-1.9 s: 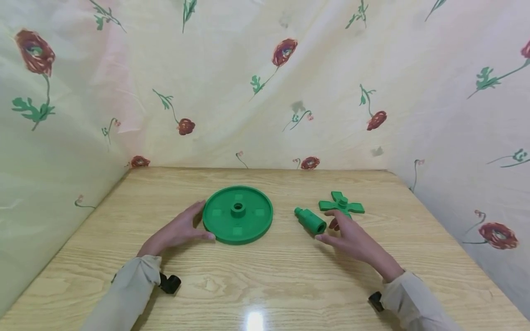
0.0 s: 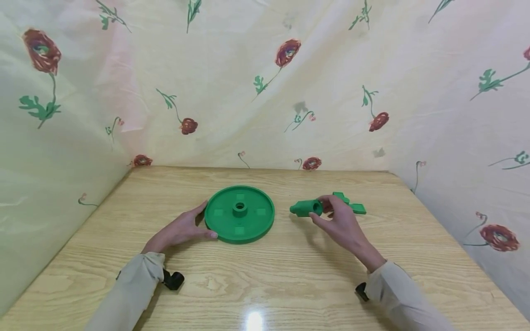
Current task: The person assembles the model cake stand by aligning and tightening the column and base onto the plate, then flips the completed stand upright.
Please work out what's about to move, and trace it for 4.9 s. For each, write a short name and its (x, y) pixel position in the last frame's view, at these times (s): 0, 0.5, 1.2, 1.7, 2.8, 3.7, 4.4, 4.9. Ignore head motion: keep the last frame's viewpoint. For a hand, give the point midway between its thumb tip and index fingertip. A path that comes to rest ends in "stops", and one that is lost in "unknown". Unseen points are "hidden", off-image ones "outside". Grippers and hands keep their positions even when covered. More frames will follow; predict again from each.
green cylindrical column: (307, 209) (282, 202) (251, 198) (246, 197) (240, 196) stops
right hand: (323, 208) (298, 200) (267, 193) (259, 192) (249, 189) stops

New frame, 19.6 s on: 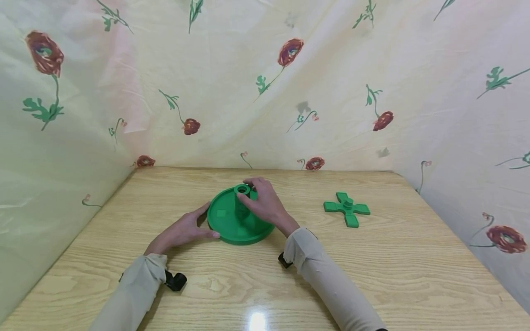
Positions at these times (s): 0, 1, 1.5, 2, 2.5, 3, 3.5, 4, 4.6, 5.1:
right hand: (249, 189) (249, 189) (249, 191) (249, 191) (265, 188) (297, 189) (330, 192) (361, 197) (375, 205) (374, 208)

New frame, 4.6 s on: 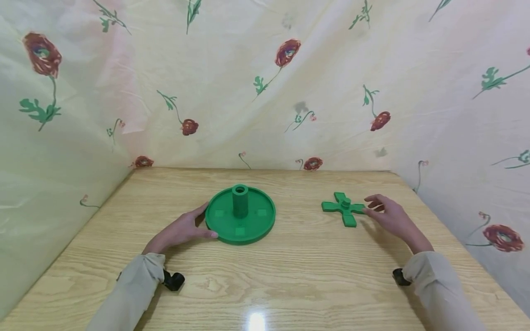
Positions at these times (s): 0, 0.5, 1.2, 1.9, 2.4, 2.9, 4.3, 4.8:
green cross-shaped base: (344, 207) (344, 207) (344, 208) (340, 209) (333, 204) (319, 199) (284, 182) (278, 177)
right hand: (372, 205) (371, 208) (369, 210) (365, 213) (358, 208) (345, 203) (308, 194) (300, 191)

